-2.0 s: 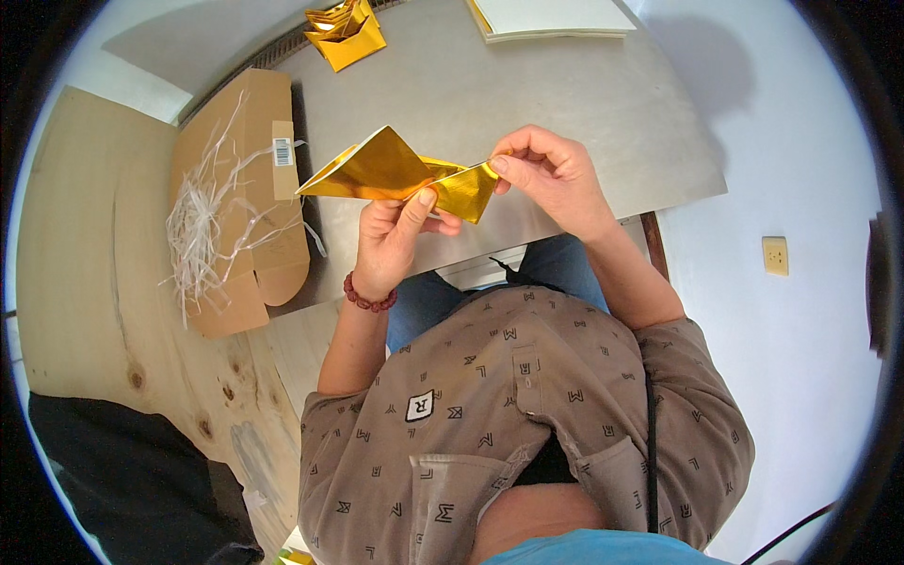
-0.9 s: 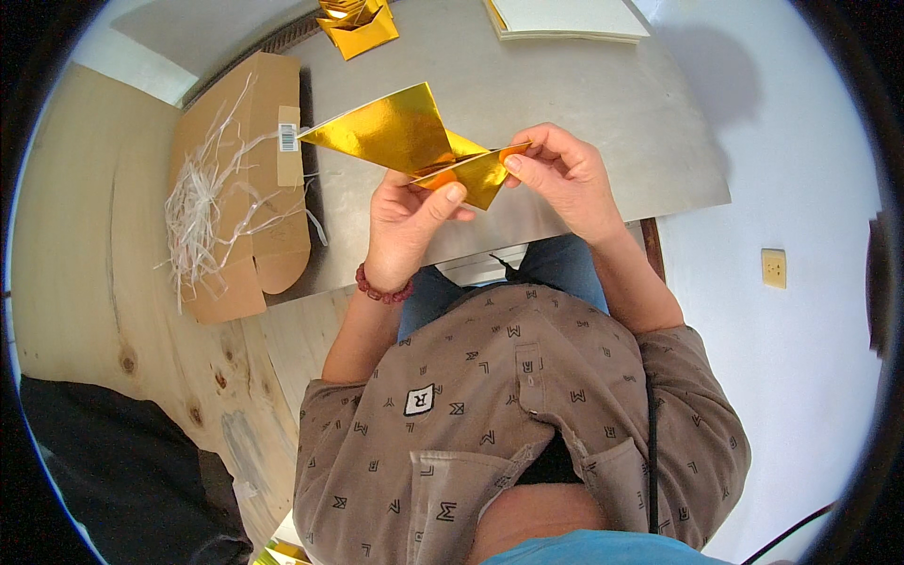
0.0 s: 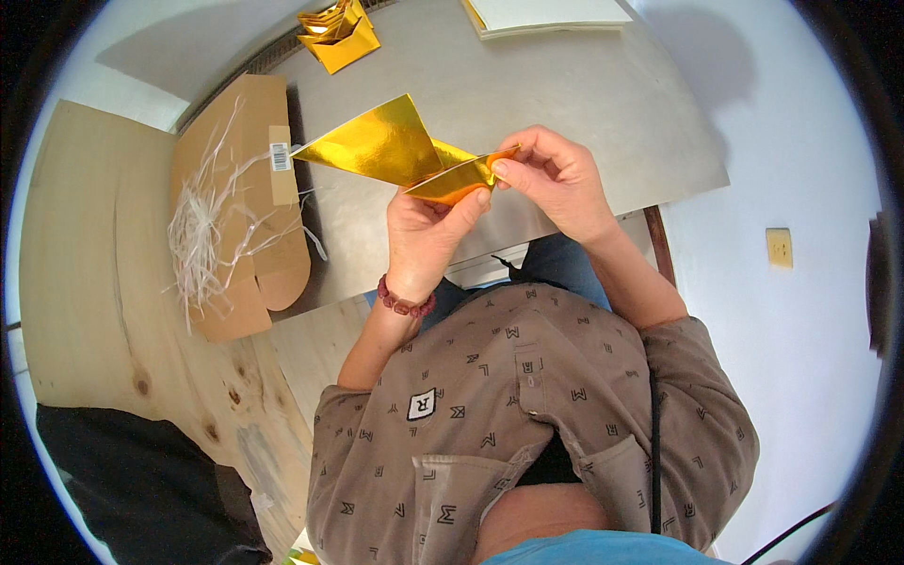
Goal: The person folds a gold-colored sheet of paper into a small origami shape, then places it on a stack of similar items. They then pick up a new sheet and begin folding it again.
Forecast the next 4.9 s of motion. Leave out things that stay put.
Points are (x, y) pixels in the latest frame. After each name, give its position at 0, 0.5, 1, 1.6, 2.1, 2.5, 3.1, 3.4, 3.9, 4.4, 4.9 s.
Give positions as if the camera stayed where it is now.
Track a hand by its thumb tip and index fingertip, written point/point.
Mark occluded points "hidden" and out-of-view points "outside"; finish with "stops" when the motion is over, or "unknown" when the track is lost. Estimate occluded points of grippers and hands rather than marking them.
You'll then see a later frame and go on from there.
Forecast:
folded gold foil paper: (421, 160) (424, 158) (427, 157) (444, 151) (449, 144) (443, 150) (465, 140) (484, 126) (488, 125) (489, 123) (480, 118)
left hand: (484, 192)/(476, 172) (491, 189)/(480, 169) (490, 197)/(482, 174) (502, 193)/(490, 170) (467, 185)/(462, 194) (463, 182)/(458, 185) (477, 190)/(464, 187) (497, 205)/(457, 159) (490, 202)/(469, 185) (481, 202)/(463, 190) (469, 196)/(450, 182)
right hand: (499, 167)/(492, 157) (499, 168)/(500, 141) (506, 168)/(499, 159) (510, 169)/(496, 162) (509, 175)/(496, 168) (506, 171)/(494, 155) (492, 187)/(499, 175) (501, 169)/(498, 168) (507, 157)/(500, 161) (505, 157)/(499, 161) (492, 174)/(495, 169)

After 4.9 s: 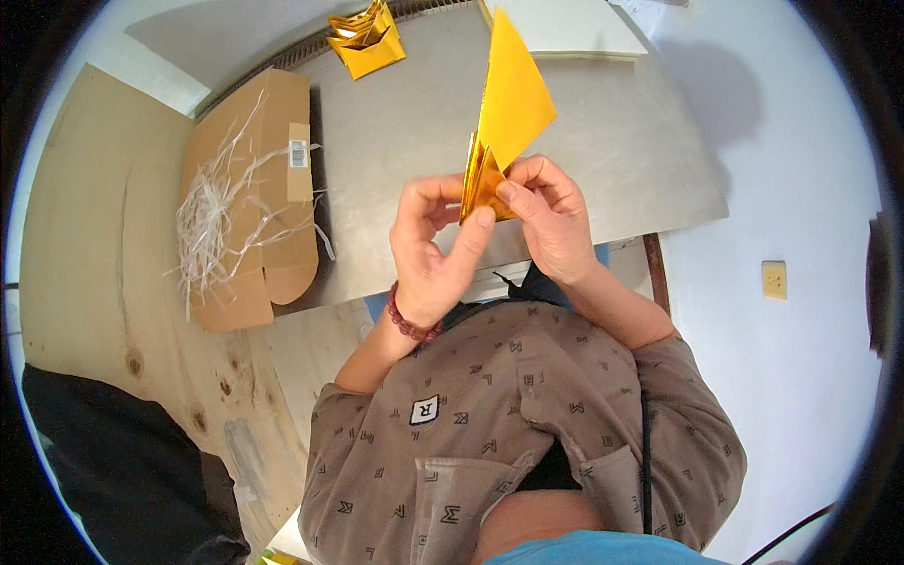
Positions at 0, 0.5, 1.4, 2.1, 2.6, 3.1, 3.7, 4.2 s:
folded gold foil paper: (500, 136) (501, 149) (493, 201) (495, 206) (486, 217) (488, 190) (490, 210) (485, 215)
left hand: (483, 209)/(466, 194) (462, 186)/(457, 182) (462, 220)/(445, 204) (463, 221)/(448, 216) (435, 199)/(433, 202) (394, 164)/(438, 194) (462, 188)/(464, 193) (463, 196)/(461, 194)
right hand: (506, 190)/(509, 186) (514, 172)/(530, 156) (510, 195)/(508, 187) (501, 198)/(505, 189) (500, 204)/(505, 195) (504, 174)/(504, 177) (499, 196)/(506, 195) (493, 201)/(500, 201)

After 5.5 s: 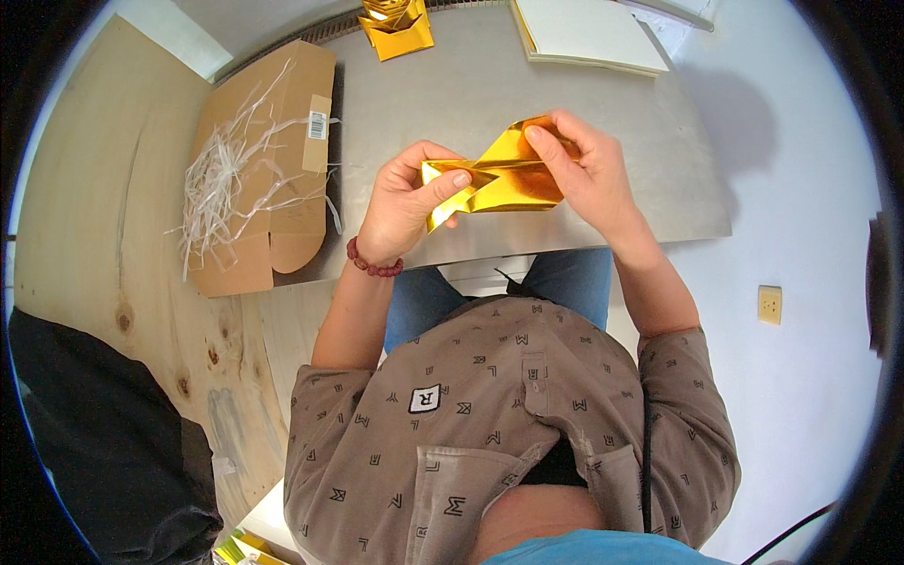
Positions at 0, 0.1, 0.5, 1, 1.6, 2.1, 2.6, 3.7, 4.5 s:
folded gold foil paper: (500, 175) (502, 173) (498, 193) (503, 204) (495, 192) (474, 152) (491, 166) (492, 199) (506, 197)
left hand: (459, 174)/(462, 167) (464, 177)/(464, 170) (463, 181)/(465, 169) (483, 193)/(489, 178) (473, 168)/(461, 154) (455, 151)/(466, 144) (472, 171)/(480, 169) (456, 117)/(460, 143) (481, 137)/(476, 147)
right hand: (530, 133)/(528, 134) (535, 132)/(532, 131) (526, 164)/(519, 147) (505, 188)/(505, 182) (511, 187)/(517, 183) (499, 182)/(498, 159) (549, 155)/(555, 119) (475, 171)/(492, 163) (503, 140)/(497, 129)

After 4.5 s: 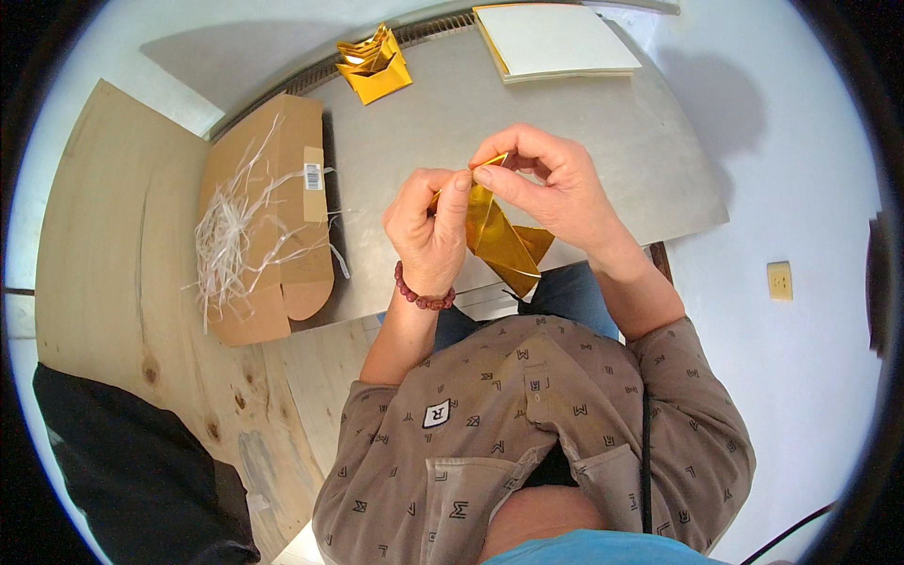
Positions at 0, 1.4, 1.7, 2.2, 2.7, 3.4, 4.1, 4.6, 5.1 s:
folded gold foil paper: (493, 229) (499, 238) (496, 234) (498, 224) (481, 190) (479, 191) (479, 169) (470, 193) (474, 199)
left hand: (463, 174)/(459, 184) (470, 187)/(463, 192) (468, 188)/(462, 190) (465, 179)/(459, 185) (445, 162)/(444, 162) (465, 202)/(470, 195) (486, 224)/(479, 217) (477, 217)/(458, 207) (479, 216)/(481, 207)
right hand: (481, 176)/(475, 165) (496, 164)/(492, 168) (483, 182)/(478, 175) (480, 179)/(470, 163) (499, 195)/(491, 175) (523, 213)/(502, 198) (517, 205)/(515, 204) (513, 217)/(510, 213) (510, 213)/(496, 202)

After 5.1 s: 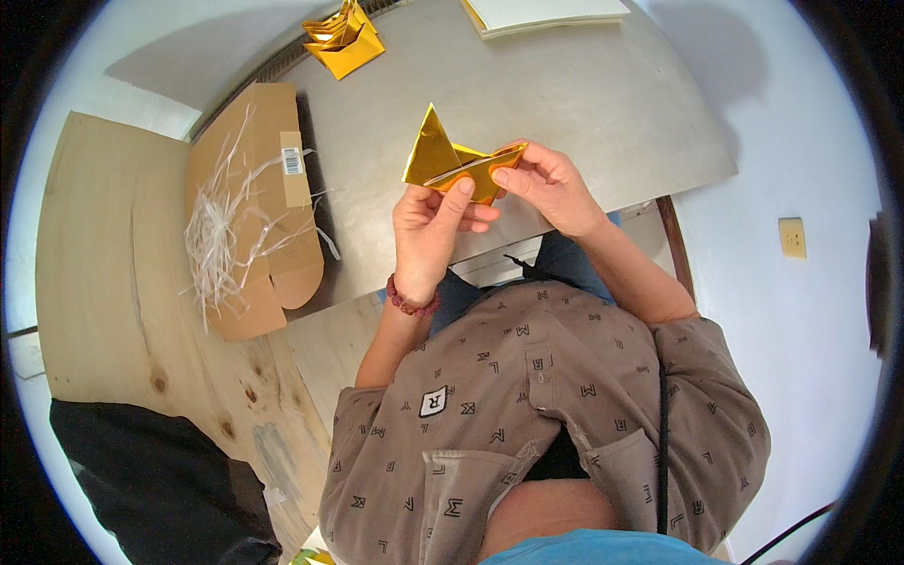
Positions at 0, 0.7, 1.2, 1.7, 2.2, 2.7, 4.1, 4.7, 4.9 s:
left hand: (464, 181)/(467, 171) (446, 171)/(457, 166) (456, 184)/(460, 169) (450, 179)/(457, 169) (453, 181)/(460, 171) (457, 181)/(460, 169) (477, 167)/(474, 160) (476, 180)/(471, 168) (477, 181)/(472, 170)
right hand: (498, 174)/(483, 164) (498, 175)/(485, 165) (499, 172)/(489, 167) (502, 167)/(492, 168) (508, 157)/(507, 165) (508, 154)/(509, 163) (500, 159)/(506, 163) (510, 160)/(507, 162) (514, 159)/(516, 168)

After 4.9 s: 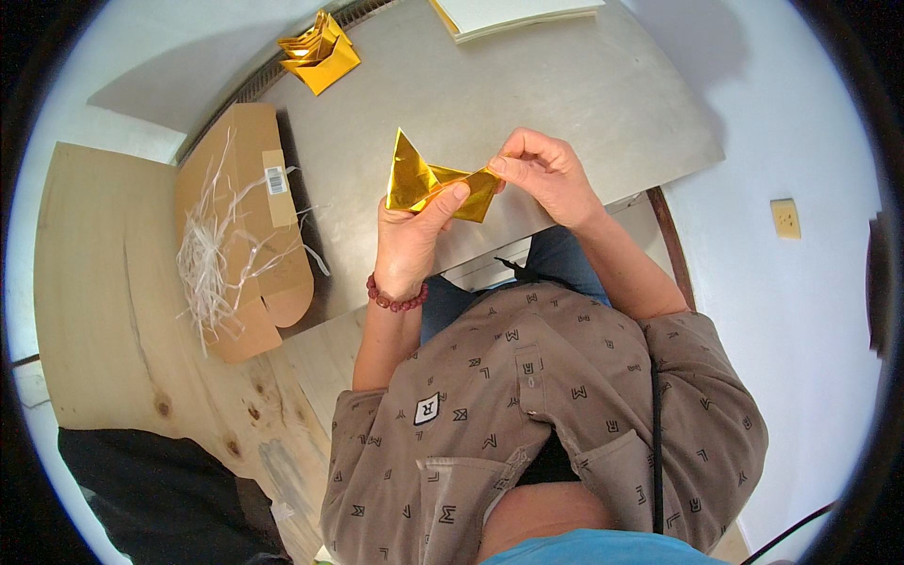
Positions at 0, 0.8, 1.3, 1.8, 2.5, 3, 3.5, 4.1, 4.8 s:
folded gold foil paper: (439, 184) (425, 131) (428, 124) (432, 127) (434, 131) (425, 131) (433, 138) (448, 142) (436, 166)
left hand: (457, 190)/(452, 178) (436, 128)/(430, 121) (440, 120)/(437, 115) (442, 117)/(440, 114) (445, 120)/(439, 121) (428, 122)/(427, 123) (437, 127)/(437, 125) (448, 167)/(445, 144) (433, 186)/(431, 174)
right hand: (493, 164)/(496, 173) (468, 114)/(469, 130) (469, 128)/(463, 132) (466, 138)/(454, 132) (473, 146)/(462, 145) (480, 134)/(470, 147) (467, 148)/(467, 167) (476, 147)/(462, 139) (549, 87)/(542, 91)

